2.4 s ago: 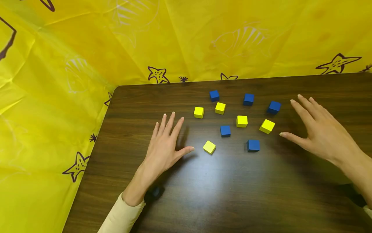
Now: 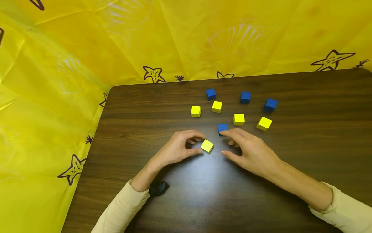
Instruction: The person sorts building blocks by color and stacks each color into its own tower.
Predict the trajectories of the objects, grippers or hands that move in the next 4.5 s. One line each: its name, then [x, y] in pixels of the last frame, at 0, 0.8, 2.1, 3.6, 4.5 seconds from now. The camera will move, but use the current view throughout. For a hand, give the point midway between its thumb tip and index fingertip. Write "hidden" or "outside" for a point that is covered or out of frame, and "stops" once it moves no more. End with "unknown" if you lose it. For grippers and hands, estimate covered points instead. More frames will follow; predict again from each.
yellow cube block: [207, 146] [207, 147] [203, 143] [187, 136] [186, 138]
left hand: [202, 146] [203, 145] [200, 143] [183, 137] [181, 140]
right hand: [221, 145] [213, 150] [205, 146] [188, 137] [187, 138]

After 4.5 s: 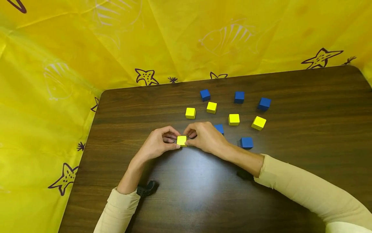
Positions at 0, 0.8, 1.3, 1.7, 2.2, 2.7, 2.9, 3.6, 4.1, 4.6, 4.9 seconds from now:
yellow cube block: [191, 113] [191, 113] [191, 113] [190, 113] [190, 113] [190, 113] [189, 113] [190, 113] [191, 114] [192, 117] [191, 120]
right hand: [183, 140] [187, 124] [188, 116] [189, 113] [188, 111] [191, 111] [191, 113] [190, 113] [190, 114] [190, 117] [190, 120]

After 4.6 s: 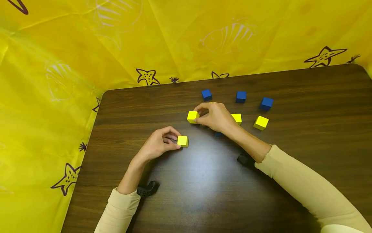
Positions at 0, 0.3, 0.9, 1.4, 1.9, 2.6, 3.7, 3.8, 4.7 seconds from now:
yellow cube block: [193, 117] [192, 120] [193, 129] [193, 139] stops
right hand: [192, 117] [192, 120] [194, 129] [192, 140] [191, 143] [191, 142] [197, 117] [199, 113] [209, 104]

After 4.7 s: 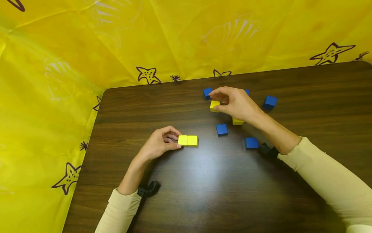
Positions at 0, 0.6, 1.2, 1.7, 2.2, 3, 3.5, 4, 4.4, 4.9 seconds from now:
yellow cube block: [214, 106] [214, 106] [214, 106] [214, 107] [214, 104] [209, 111] [206, 115] [199, 120] [192, 127] [186, 130]
right hand: [211, 103] [213, 103] [213, 106] [212, 107] [213, 105] [207, 112] [205, 115] [197, 122] [191, 128] [186, 133]

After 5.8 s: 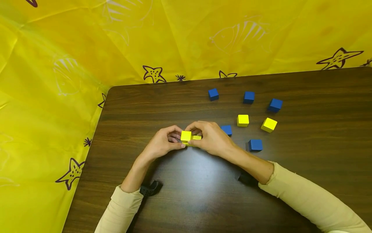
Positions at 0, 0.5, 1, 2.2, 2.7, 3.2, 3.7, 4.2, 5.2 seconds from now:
right hand: [185, 138] [184, 139] [184, 139] [190, 134] [196, 127] [204, 123] [212, 119] [222, 114] [237, 112]

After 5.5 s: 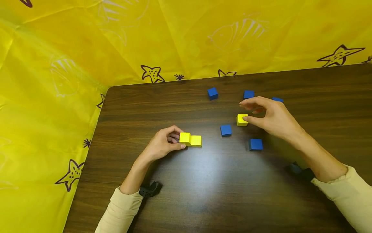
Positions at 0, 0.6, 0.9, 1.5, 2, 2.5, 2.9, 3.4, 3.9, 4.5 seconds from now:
yellow cube block: [242, 120] [242, 120] [242, 120] [242, 119] [242, 119] [243, 116] [242, 117] [239, 119] [231, 120] [220, 125]
right hand: [240, 111] [241, 113] [241, 114] [242, 118] [242, 120] [243, 117] [242, 117] [238, 119] [230, 121] [219, 127]

